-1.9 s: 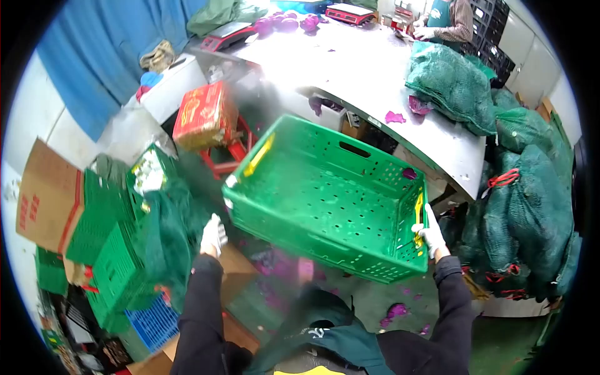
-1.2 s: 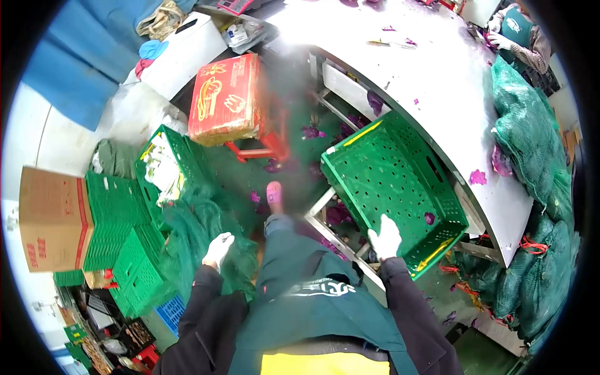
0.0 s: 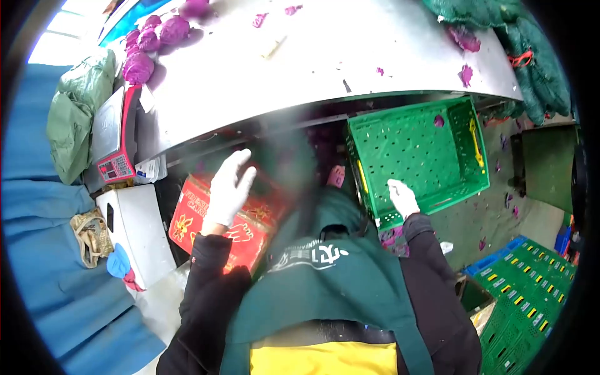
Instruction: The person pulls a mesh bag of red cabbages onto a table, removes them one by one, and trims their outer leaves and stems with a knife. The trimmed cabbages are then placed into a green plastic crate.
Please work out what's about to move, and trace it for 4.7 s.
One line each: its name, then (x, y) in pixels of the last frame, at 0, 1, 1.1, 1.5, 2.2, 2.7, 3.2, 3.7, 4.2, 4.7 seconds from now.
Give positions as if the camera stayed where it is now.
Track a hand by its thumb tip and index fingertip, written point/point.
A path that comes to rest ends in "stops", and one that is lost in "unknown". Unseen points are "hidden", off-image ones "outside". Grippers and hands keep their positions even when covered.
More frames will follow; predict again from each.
curved knife with wooden handle: (277, 45) (383, 55) (404, 51) (454, 53) (483, 74) (464, 24) outside (420, 13) (393, 60) hidden
green mesh bag of red cabbages: (469, 9) (469, 9) (469, 9) (469, 9) outside outside outside outside outside outside
left hand: (252, 171)/(247, 154) (346, 68)/(356, 58) (375, 71)/(391, 63) (452, 24)/(456, 3) (441, 10)/(440, 9) (328, 13)/(335, 11) outside outside (284, 34)/(290, 27) (287, 45)/(288, 33)
right hand: (392, 189)/(390, 181) (359, 52)/(361, 56) (390, 48)/(378, 49) (445, 39)/(437, 44) (478, 65)/(475, 66) (454, 18)/(456, 20) outside (416, 19)/(422, 22) (381, 70)/(391, 73) (380, 5)/(418, 13)

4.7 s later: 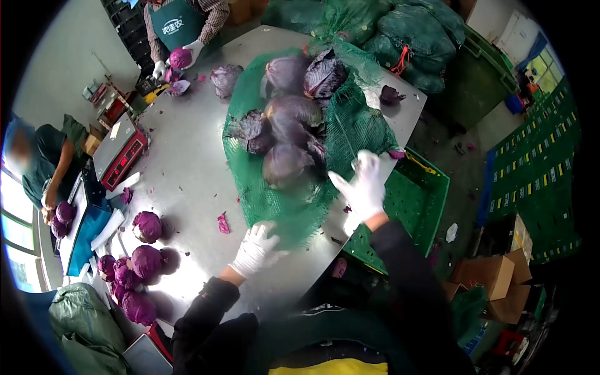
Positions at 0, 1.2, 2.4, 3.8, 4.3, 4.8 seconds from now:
curved knife with wooden handle: hidden (378, 140) hidden (389, 244) (411, 229) (432, 212)
red cabbage: hidden (358, 120) (364, 132) (354, 222) (362, 223) (348, 225)
left hand: (284, 251)/(276, 239) (194, 204)/(196, 194) (377, 149)/(376, 114) (363, 240)/(340, 208) (368, 245)/(357, 194) (352, 234)/(339, 198)
right hand: (332, 174)/(360, 156) (362, 156)/(377, 143) (358, 245)/(358, 245) (377, 251)/(378, 248) (373, 194)/(376, 191) (421, 217)/(422, 217)

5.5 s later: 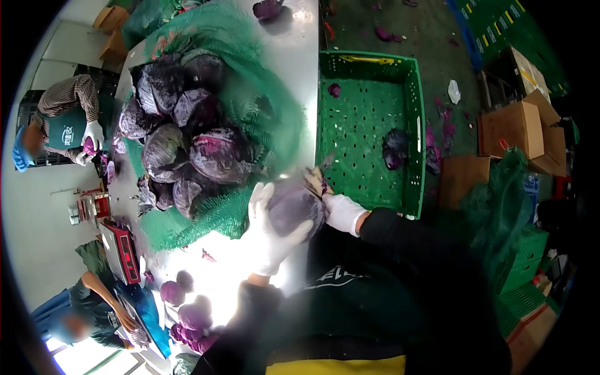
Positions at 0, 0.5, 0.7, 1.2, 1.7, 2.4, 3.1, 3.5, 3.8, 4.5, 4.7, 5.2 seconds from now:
curved knife with wooden handle: (323, 186) (317, 179) (330, 170) (355, 153) hidden hidden hidden (310, 182) (354, 148) (339, 160) (334, 164) (334, 170)
red cabbage: (295, 210) (293, 203) (285, 204) (284, 208) (293, 208) (288, 212) (290, 212) (294, 212) (279, 216) (286, 217) (284, 218) (282, 223)
left hand: (305, 224)/(271, 187) (304, 227)/(262, 185) (302, 220)/(247, 191) (303, 226)/(253, 196) (308, 224)/(264, 187) (305, 232)/(252, 207) (311, 232)/(267, 199) (312, 233)/(266, 202) (297, 236)/(246, 214) (309, 240)/(266, 203) (307, 245)/(258, 216) (299, 257)/(285, 216)
right hand: (320, 208)/(323, 203) (329, 192)/(315, 177) (347, 189)/(342, 172) (357, 164)/(353, 155) (321, 216)/(315, 185) (323, 204)/(345, 162) (316, 225)/(308, 195) (319, 202)/(321, 171) (346, 164)/(351, 152) (312, 218)/(311, 187) (342, 174)/(339, 165) (302, 195)/(301, 184)

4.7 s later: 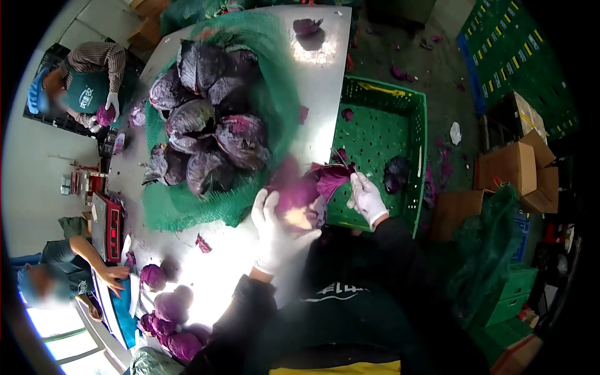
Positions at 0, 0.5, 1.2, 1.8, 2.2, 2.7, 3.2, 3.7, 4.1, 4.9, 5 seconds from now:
curved knife with wooden handle: (346, 167) (346, 171) (345, 178) (314, 196) (350, 170) (319, 204) (330, 181) (375, 159) (318, 168) (320, 168) (315, 164)
left hand: (315, 233)/(275, 194) (305, 243)/(302, 195) (317, 239)/(270, 195) (322, 230)/(269, 196) (322, 232)/(267, 197) (329, 232)/(278, 188) (332, 229)/(287, 181) (292, 207)/(259, 189) (344, 192)/(311, 120) (372, 244)/(398, 184) (377, 263)/(410, 200)
right hand: (353, 176)/(349, 170) (318, 182)/(318, 174) (346, 188)/(343, 179) (319, 205)/(321, 182) (353, 179)/(344, 175) (323, 216)/(326, 190) (323, 208)/(333, 173) (365, 172)/(371, 163) (309, 196)/(320, 164) stops

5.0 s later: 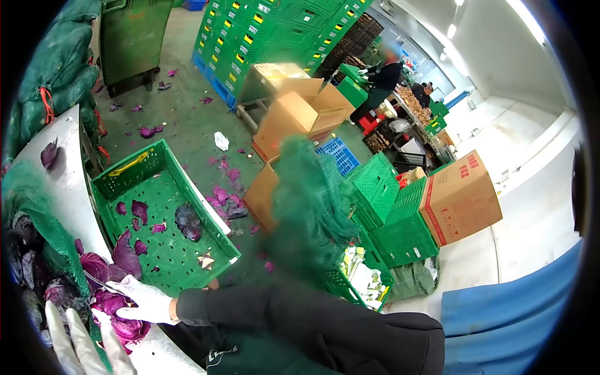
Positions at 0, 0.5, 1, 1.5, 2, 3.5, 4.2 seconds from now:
curved knife with wooden handle: (105, 286) (105, 285) (114, 284) (112, 292) (118, 281) (132, 262) (143, 276)
left hand: (120, 347)/(88, 298) (155, 374)/(116, 313) (125, 361)/(93, 323) (142, 323)/(94, 315) (121, 329)/(85, 319) (119, 319)/(92, 317) (97, 321)/(96, 324)
right hand: (124, 314)/(110, 280) (125, 314)/(111, 281) (123, 319)/(117, 282) (137, 318)/(116, 292) (136, 304)/(120, 282) (126, 277)/(126, 269) (145, 268)/(141, 269)

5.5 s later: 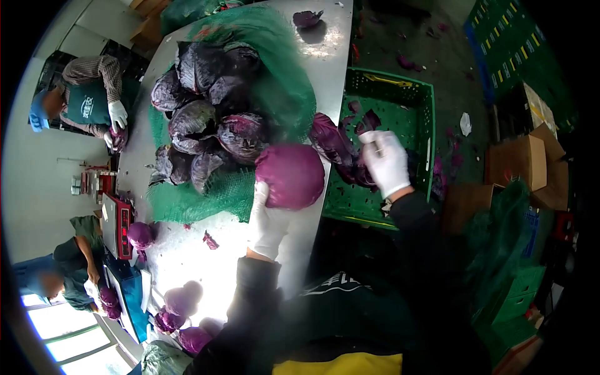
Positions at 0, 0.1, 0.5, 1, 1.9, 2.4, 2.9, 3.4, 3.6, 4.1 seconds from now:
curved knife with wooden handle: (373, 142) (379, 130) (311, 177) (308, 142) (355, 187) (357, 172) (335, 186) (259, 229) (289, 241) (275, 195)
red cabbage: (290, 175) (285, 173) (288, 171) (305, 180) (315, 196) (302, 192) (272, 218) (156, 265) (133, 280) hidden
left hand: (258, 183)/(273, 166) (245, 179)/(286, 164) (253, 182)/(291, 166) (312, 207)/(281, 157) (325, 236)/(271, 173) (299, 217)/(271, 170) (255, 239)/(251, 191) (168, 272)/(139, 266) (146, 280)/(126, 284) (139, 257)/(125, 253)
right hand: (369, 147)/(367, 139) (375, 143)/(378, 132) (306, 193)/(313, 186) (312, 165)/(315, 151) (356, 162)/(326, 165) (337, 204)/(329, 158) (314, 224)/(299, 181) (255, 245)/(245, 227) (273, 242)/(268, 224) (264, 208)/(262, 187)

